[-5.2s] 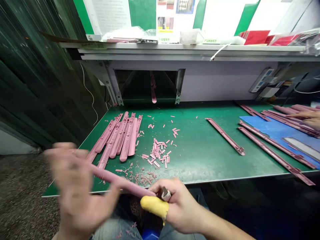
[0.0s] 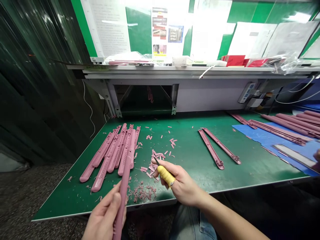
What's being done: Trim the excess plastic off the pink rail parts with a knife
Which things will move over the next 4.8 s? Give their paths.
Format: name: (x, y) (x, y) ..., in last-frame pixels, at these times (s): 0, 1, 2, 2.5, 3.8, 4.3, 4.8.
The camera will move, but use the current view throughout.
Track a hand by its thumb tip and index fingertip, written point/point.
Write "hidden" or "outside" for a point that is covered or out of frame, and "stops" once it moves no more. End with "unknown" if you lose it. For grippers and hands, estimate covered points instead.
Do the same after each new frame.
small trimming knife: (158, 163) outside (168, 146) (169, 142) (148, 181) (152, 162) (152, 165)
pink plastic rail: (123, 197) (128, 198) (146, 192) (142, 191) (128, 199) (140, 192) (140, 192)
left hand: (123, 193)/(124, 185) (125, 159)/(129, 158) (146, 177)/(147, 174) (145, 183)/(146, 177) (131, 166)/(134, 163) (141, 187)/(142, 178) (142, 188)/(143, 179)
right hand: (160, 173)/(151, 163) outside (165, 151)/(163, 144) (171, 152)/(166, 145) (150, 193)/(142, 189) (147, 165)/(157, 178) (148, 169)/(154, 177)

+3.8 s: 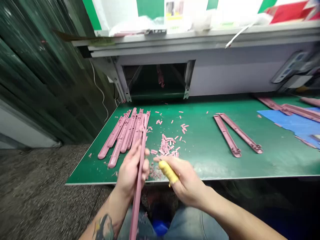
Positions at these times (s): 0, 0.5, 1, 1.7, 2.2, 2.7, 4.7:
small trimming knife: (159, 163) (164, 144) (164, 148) (148, 198) (150, 185) (167, 180) (159, 171)
pink plastic rail: (141, 177) (155, 172) (155, 172) (96, 152) (92, 176) (114, 160) (140, 185)
left hand: (142, 148)/(145, 145) (153, 168)/(153, 160) (154, 169)/(154, 160) (98, 160)/(103, 143) (91, 185)/(106, 158) (131, 165)/(109, 148) (147, 187)/(147, 167)
right hand: (162, 174)/(153, 170) (159, 147)/(169, 160) (160, 152)/(165, 159) (151, 203)/(148, 202) (154, 189)/(151, 190) (154, 191)/(155, 190) (156, 170)/(161, 171)

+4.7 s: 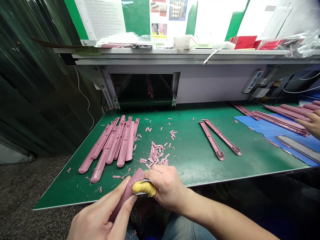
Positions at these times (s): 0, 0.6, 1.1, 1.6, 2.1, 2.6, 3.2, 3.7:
small trimming knife: (146, 181) (172, 148) (137, 198) (138, 198) (148, 232) (142, 200) (192, 152) (187, 150)
pink plastic rail: (122, 200) (140, 188) (123, 171) (122, 172) (121, 170) (136, 165) (183, 140) (205, 139)
pink plastic rail: (130, 141) (130, 141) (130, 141) (130, 141) (130, 141) (130, 141) (130, 135) (130, 131)
left hand: (133, 200)/(133, 178) (135, 206)/(135, 180) (125, 155)/(127, 159) (118, 156)/(128, 152) (118, 157)/(128, 149) (143, 153)/(140, 146) (149, 128)/(147, 126) (136, 111)/(135, 112)
right hand: (142, 181)/(148, 180) (164, 151)/(162, 160) outside/(140, 207) outside/(139, 207) outside (147, 203)/(143, 192) (189, 154)/(189, 156) (192, 155)/(183, 148)

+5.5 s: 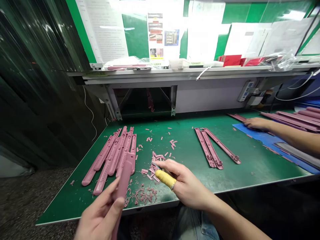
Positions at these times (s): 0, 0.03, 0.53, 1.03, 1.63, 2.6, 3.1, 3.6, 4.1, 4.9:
small trimming knife: (160, 167) (159, 168) (152, 167) outside (150, 186) (153, 163) outside (152, 165) (150, 165) (151, 169)
pink plastic rail: (122, 193) (124, 195) (141, 206) (127, 205) (135, 199) (141, 200) (134, 197) (137, 197) (140, 196) (130, 197)
left hand: (124, 196)/(122, 180) (126, 192)/(125, 180) (143, 188)/(143, 199) (126, 157)/(131, 163) (139, 163)/(140, 167) (144, 182)/(145, 173) (138, 163)/(138, 159) unknown
right hand: (159, 175)/(150, 166) (159, 176)/(150, 167) (147, 175)/(158, 173) outside (149, 190)/(147, 181) (148, 171)/(157, 169) outside (152, 172)/(146, 174) (146, 169)/(154, 180) (156, 178)/(149, 174)

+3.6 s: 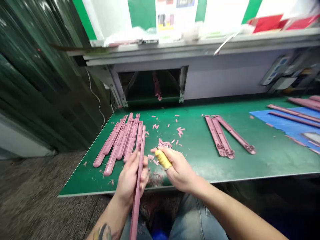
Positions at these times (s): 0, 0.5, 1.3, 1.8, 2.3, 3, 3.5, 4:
small trimming knife: (159, 151) (157, 150) (158, 155) (146, 199) (157, 179) (155, 200) (169, 186) (176, 179)
pink plastic rail: (144, 180) (146, 180) (137, 180) (97, 166) (71, 173) (82, 160) (96, 162) (110, 165)
right hand: (159, 157)/(153, 159) (153, 154)/(162, 166) (164, 164)/(156, 159) (146, 203)/(148, 207) (156, 190)/(152, 191) (139, 237)/(143, 195) (150, 193)/(154, 184) (151, 189)/(152, 185)

